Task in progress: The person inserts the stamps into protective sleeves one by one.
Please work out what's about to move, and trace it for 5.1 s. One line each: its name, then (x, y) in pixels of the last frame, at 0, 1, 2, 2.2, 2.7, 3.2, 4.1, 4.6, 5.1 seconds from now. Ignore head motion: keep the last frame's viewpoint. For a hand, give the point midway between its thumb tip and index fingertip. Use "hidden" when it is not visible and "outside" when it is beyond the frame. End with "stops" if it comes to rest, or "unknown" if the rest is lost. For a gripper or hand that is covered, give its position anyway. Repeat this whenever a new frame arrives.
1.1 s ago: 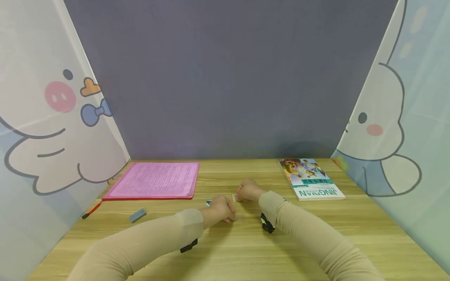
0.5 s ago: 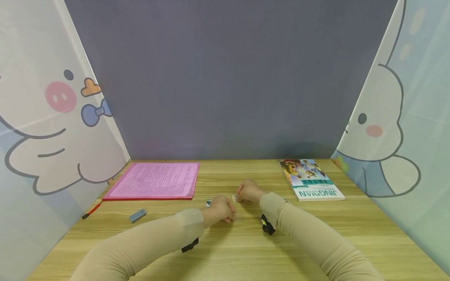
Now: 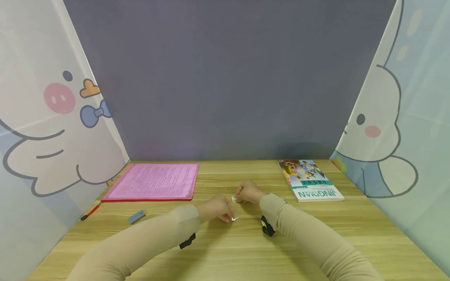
small beige stamp: (235, 199) (232, 189) (238, 158) (238, 157) (236, 157) (235, 157) (233, 161) stops
clear plastic sleeve: (234, 218) (229, 186) (227, 162) stops
left hand: (232, 222) (226, 193) (226, 166) stops
right hand: (236, 202) (232, 191) (238, 160) (237, 159) (235, 158) (234, 158) (233, 163) stops

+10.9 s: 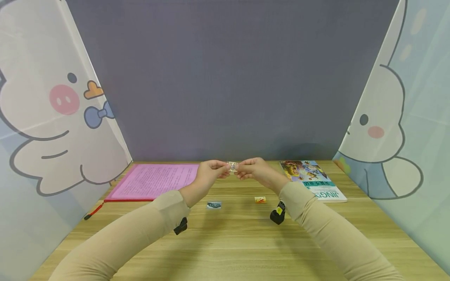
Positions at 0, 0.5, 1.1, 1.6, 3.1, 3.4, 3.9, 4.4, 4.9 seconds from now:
small beige stamp: (233, 167) (233, 167) (232, 167) (232, 167) (238, 186) (238, 191) (237, 198) (238, 203) (237, 203)
clear plastic sleeve: (232, 167) (232, 167) (232, 167) (232, 167) (238, 186) (237, 191) (237, 198) (238, 203) (237, 203)
left hand: (229, 168) (230, 168) (230, 168) (228, 169) (232, 190) (232, 194) (231, 202) (231, 207) (231, 207)
right hand: (234, 170) (236, 169) (236, 169) (236, 167) (241, 185) (241, 191) (241, 201) (241, 205) (241, 205)

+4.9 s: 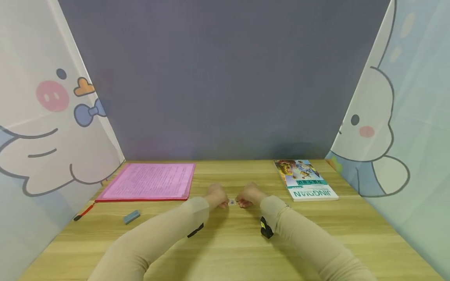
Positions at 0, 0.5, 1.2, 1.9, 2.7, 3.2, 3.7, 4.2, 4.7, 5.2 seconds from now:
yellow and orange stamp: (255, 198) (255, 198) (255, 198) (255, 198) (256, 196) (253, 193) (253, 180) (256, 166) (253, 162) (251, 162)
clear plastic sleeve: hidden hidden hidden (260, 219) (260, 218) (256, 199) (248, 182) (241, 171) (240, 167) (240, 167)
left hand: (225, 206) (223, 201) (247, 212) (257, 223) (258, 225) (254, 210) (246, 190) (238, 175) (239, 172) (240, 171)
right hand: (236, 204) (239, 198) (253, 192) (258, 202) (259, 201) (257, 197) (255, 183) (257, 169) (256, 164) (254, 164)

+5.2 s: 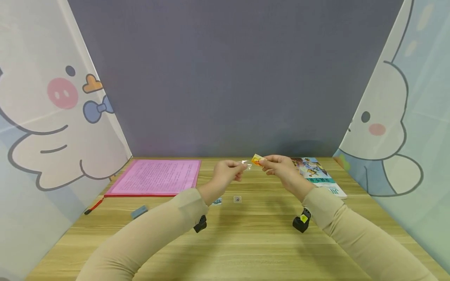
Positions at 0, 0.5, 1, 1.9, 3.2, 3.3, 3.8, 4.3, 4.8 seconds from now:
yellow and orange stamp: (257, 160) (255, 163) (254, 166) (253, 168) (250, 168) stops
right hand: (261, 162) (258, 165) (257, 169) stops

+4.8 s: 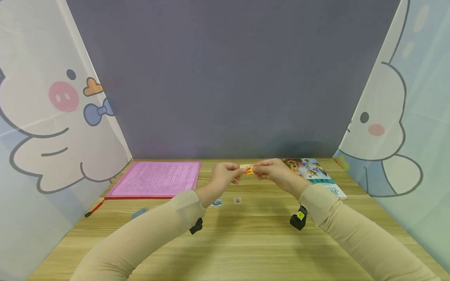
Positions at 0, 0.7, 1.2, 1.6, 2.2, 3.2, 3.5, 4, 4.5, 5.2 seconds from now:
yellow and orange stamp: (247, 169) (247, 168) (246, 168) (245, 168) (246, 168) (255, 173) (256, 175) (258, 183) (261, 188) (264, 197)
clear plastic sleeve: (246, 169) (247, 168) (246, 168) (245, 168) (246, 168) (255, 173) (256, 175) (258, 183) (261, 188) (264, 197)
left hand: (245, 172) (242, 169) (241, 169) (240, 170) (240, 170) (247, 175) (250, 177) (254, 186) (256, 192) (259, 200)
right hand: (253, 170) (254, 170) (253, 170) (252, 170) (252, 168) (261, 173) (263, 175) (264, 183) (267, 192) (270, 200)

